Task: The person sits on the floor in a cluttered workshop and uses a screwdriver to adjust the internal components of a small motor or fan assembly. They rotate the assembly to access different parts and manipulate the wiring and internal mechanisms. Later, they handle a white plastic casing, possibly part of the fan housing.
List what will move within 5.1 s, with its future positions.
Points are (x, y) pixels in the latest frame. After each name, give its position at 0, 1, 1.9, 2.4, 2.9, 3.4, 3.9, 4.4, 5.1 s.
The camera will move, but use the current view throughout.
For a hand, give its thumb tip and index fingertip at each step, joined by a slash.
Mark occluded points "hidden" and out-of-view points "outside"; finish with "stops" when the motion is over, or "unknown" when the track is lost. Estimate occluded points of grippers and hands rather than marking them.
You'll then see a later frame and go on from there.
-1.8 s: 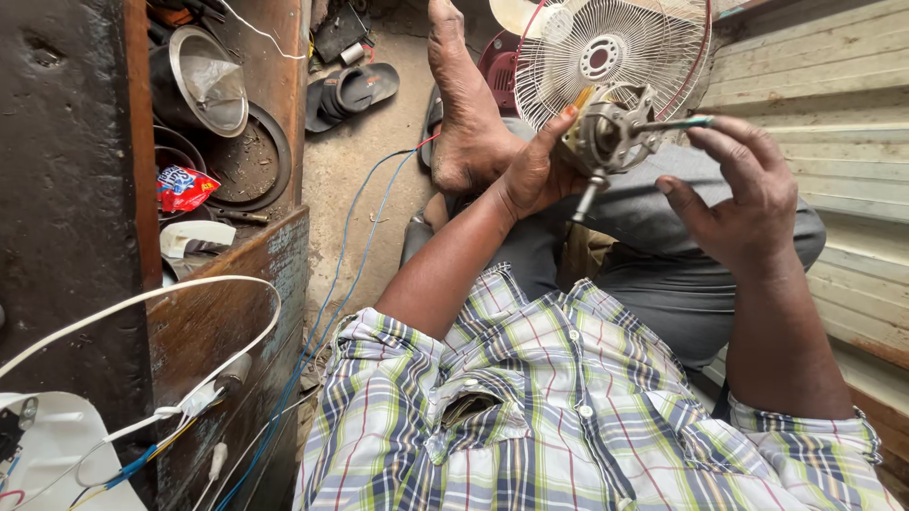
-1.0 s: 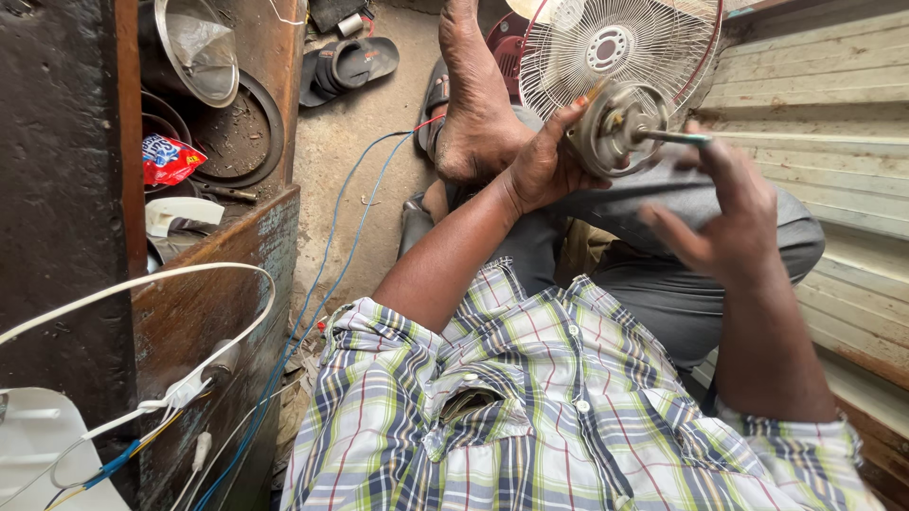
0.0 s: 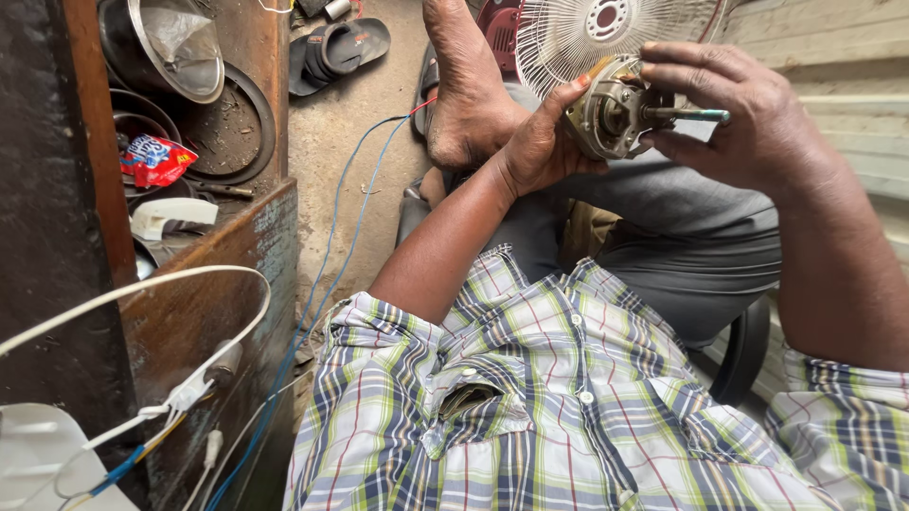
small metal fan motor with shaft: (614, 109) (624, 103) (622, 101) (613, 104) (618, 96) (612, 107) (615, 101) (635, 85) (482, 118)
left hand: (573, 77)/(623, 95) (575, 74)/(630, 83) (574, 75)/(621, 80) (574, 70)/(627, 89) (572, 70)/(620, 78) (570, 72)/(622, 85) (568, 76)/(616, 75) (591, 58)/(648, 66) (356, 222)/(251, 59)
right hand: (647, 141)/(641, 76) (654, 146)/(681, 82) (680, 136)/(711, 110) (649, 131)/(649, 76) (675, 156)/(742, 89) (644, 149)/(660, 65) (670, 191)/(710, 136) (658, 135)/(679, 67) (541, 113)/(545, 23)

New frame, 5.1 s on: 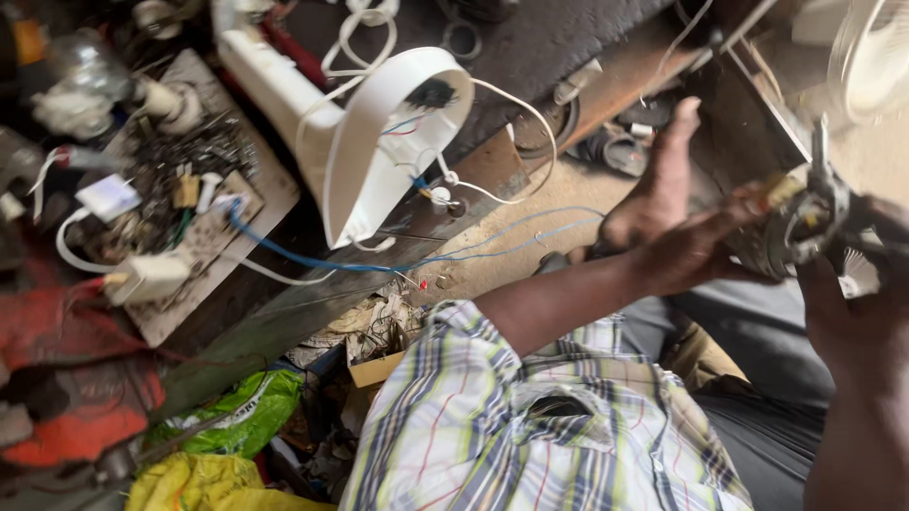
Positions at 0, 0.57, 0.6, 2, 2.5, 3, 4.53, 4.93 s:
small metal fan motor with shaft: (795, 223) outside outside hidden hidden hidden hidden hidden
white fan power cord: (533, 114) (533, 114) (533, 114) (533, 114) (533, 114) (533, 114) (661, 69) (813, 27)
left hand: (750, 198)/(712, 110) outside outside (397, 357)/(365, 327) unknown
right hand: (805, 253)/(855, 216) (816, 193)/(746, 170) (777, 215)/(703, 196) (722, 277)/(718, 254) (729, 303)/(726, 272) (657, 337)/(646, 295) (712, 119)/(706, 126) (867, 97)/(841, 94)

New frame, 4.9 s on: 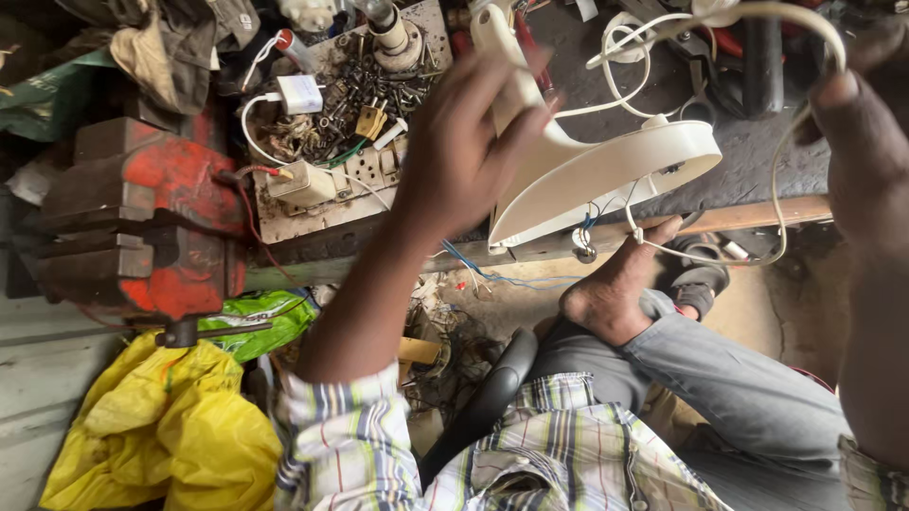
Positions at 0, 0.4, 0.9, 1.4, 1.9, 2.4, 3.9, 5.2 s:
white fan power cord: (821, 31) (660, 228) (704, 256) (756, 290) (810, 324) (636, 281) (573, 182) (547, 226)
left hand: (538, 113)/(526, 78) (677, 44)/(642, 26) unknown
right hand: (833, 102)/(825, 104) (743, 275)/(769, 241) (722, 185)/(740, 147) (751, 238)/(771, 210) (580, 294)/(603, 273) (532, 361)/(511, 346) (461, 187)/(459, 177) (793, 86)/(762, 87)

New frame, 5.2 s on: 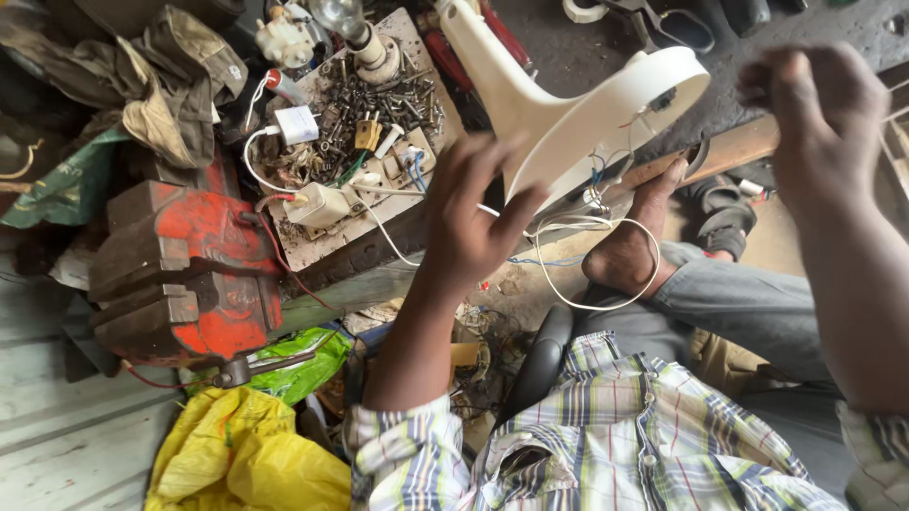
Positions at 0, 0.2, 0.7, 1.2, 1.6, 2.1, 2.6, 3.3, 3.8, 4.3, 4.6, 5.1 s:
white plastic fan base: (575, 121) (575, 121) (577, 104) (577, 92) (581, 86) (583, 83) (594, 76) (599, 81) (597, 83) (597, 88) stops
left hand: (543, 189)/(516, 146) (635, 128)/(595, 64) (637, 100)/(602, 50) (630, 99)/(594, 31) (633, 98)/(596, 29) (638, 98)/(603, 24) (644, 94)/(609, 21) (651, 97)/(613, 28) (650, 94)/(618, 26) (648, 101)/(617, 42) (650, 106)/(608, 32) (646, 109)/(603, 33)
right hand: (797, 70)/(764, 70) (722, 47)/(664, 66) (668, 59)/(605, 77) (677, 59)/(607, 71) (687, 57)/(611, 71) (700, 53)/(620, 66) (712, 51)/(643, 28) (717, 56)/(655, 39) (714, 58)/(653, 43) (711, 63)/(651, 47) (710, 63)/(648, 55) (702, 71)/(645, 52)

